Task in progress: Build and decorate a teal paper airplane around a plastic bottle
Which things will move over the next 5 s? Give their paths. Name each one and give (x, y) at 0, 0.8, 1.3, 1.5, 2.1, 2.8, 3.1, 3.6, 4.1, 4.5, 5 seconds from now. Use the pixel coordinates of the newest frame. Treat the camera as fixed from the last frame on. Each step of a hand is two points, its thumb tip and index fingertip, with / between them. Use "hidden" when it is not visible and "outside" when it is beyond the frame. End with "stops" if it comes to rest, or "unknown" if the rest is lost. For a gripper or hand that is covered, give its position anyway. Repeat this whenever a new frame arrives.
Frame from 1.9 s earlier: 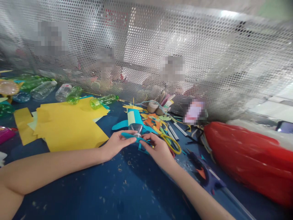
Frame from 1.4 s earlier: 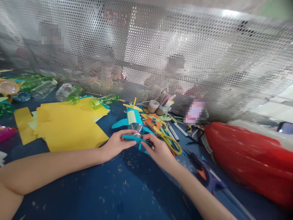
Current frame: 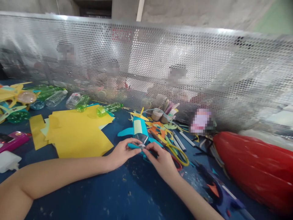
teal paper and plastic bottle airplane: (141, 131) (141, 131) (141, 130) (140, 130) (139, 132) (143, 128) (143, 127) (145, 129) (149, 134) (142, 132) (145, 128)
bunch of red and yellow handled scissors: (174, 152) (174, 152) (174, 152) (174, 152) (174, 152) (172, 154) (189, 150) (207, 153) (206, 160) hidden hidden
left hand: (142, 149)/(142, 144) (142, 151)/(142, 143) (140, 147)/(142, 142) (138, 142)/(142, 141) (139, 143)/(134, 146) (135, 138)/(131, 141) (135, 138)/(131, 141) (137, 140)/(133, 141) (134, 131)/(130, 131) (127, 130)/(126, 128) (129, 132)/(131, 128)
right hand: (144, 149)/(146, 152) (144, 151)/(146, 150) (147, 149)/(147, 150) (150, 147)/(146, 147) (151, 148)/(141, 148) (171, 156)/(171, 151) (188, 151)/(188, 150) (209, 156)/(210, 162) (196, 148)/(192, 147) (190, 146)/(185, 140) (192, 144)/(187, 142)

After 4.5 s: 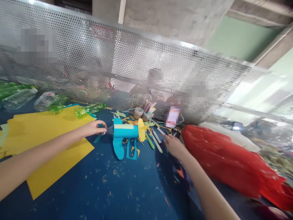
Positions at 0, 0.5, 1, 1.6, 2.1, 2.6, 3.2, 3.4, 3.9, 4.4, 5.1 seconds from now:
white marker with black tip: (162, 132) (162, 132) (162, 132) (164, 138) (169, 122) (130, 145) (130, 151) (132, 152) (133, 153) (148, 140) (133, 148)
black marker cap: hidden hidden hidden hidden hidden (121, 151) (118, 151) (120, 153) (121, 155) (113, 140) (115, 148)
left hand: (108, 130)/(107, 128) (111, 133)/(113, 128) (111, 135)/(114, 128) (111, 138)/(114, 129) (108, 134)/(113, 128) (110, 135)/(115, 128) (123, 153)/(121, 152) (123, 155)/(119, 154) (122, 157)/(118, 157) (118, 148)/(118, 146) (119, 149)/(117, 151)
right hand: (165, 139)/(162, 135) (166, 137)/(163, 136) (163, 138)/(161, 139) (163, 142)/(160, 138) (172, 126)/(171, 125) (138, 135)/(134, 141) (129, 147)/(132, 151) (130, 147)/(133, 151) (131, 146)/(136, 151) (147, 133)/(146, 138) (129, 143)/(132, 146)

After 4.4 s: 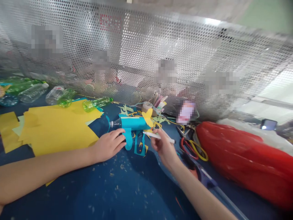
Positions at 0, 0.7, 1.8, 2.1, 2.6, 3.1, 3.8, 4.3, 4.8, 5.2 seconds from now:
white marker with black tip: (159, 137) (145, 145) (138, 141) (139, 141) (139, 141) (140, 143) (138, 141) (143, 143) (137, 142) (139, 140)
black marker cap: (120, 134) (122, 143) (116, 145) hidden hidden hidden hidden hidden hidden hidden
left hand: (125, 143)/(124, 141) (126, 144)/(124, 146) stops
right hand: (157, 129)/(155, 134) (137, 139)/(139, 142) (132, 134)/(137, 140) (132, 135)/(137, 140) (132, 135)/(137, 141) (134, 137)/(140, 143) (132, 135)/(137, 141) (138, 139)/(142, 143) (130, 137)/(136, 142) (132, 135)/(137, 140)

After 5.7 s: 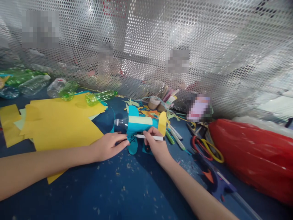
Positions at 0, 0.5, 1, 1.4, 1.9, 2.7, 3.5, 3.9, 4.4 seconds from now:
black marker cap: hidden hidden hidden hidden hidden hidden hidden (122, 145) (159, 141)
left hand: (129, 141)/(130, 144) (129, 141)/(129, 145) (128, 141)/(129, 144) (129, 141)/(129, 144) (129, 141)/(130, 143) (128, 140)/(129, 144) (128, 139)/(129, 143) (129, 145)/(130, 146) (165, 144)/(161, 140)
right hand: (143, 131)/(148, 137) (141, 131)/(146, 137) (141, 131)/(146, 138) (141, 132)/(146, 138) (141, 132)/(146, 137) (138, 133)/(144, 138) (139, 133)/(144, 139) (145, 128)/(147, 136) (143, 135)/(143, 134)

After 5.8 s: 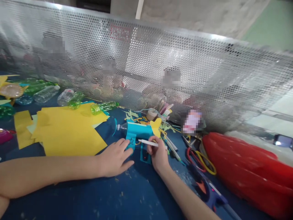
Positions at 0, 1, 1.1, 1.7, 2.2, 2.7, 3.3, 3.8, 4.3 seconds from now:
white marker with black tip: (149, 143) (147, 146) (145, 146) (142, 146) stops
right hand: (155, 136)/(150, 142) (144, 139)/(144, 144) (142, 140)/(144, 144) (138, 140)/(142, 146) stops

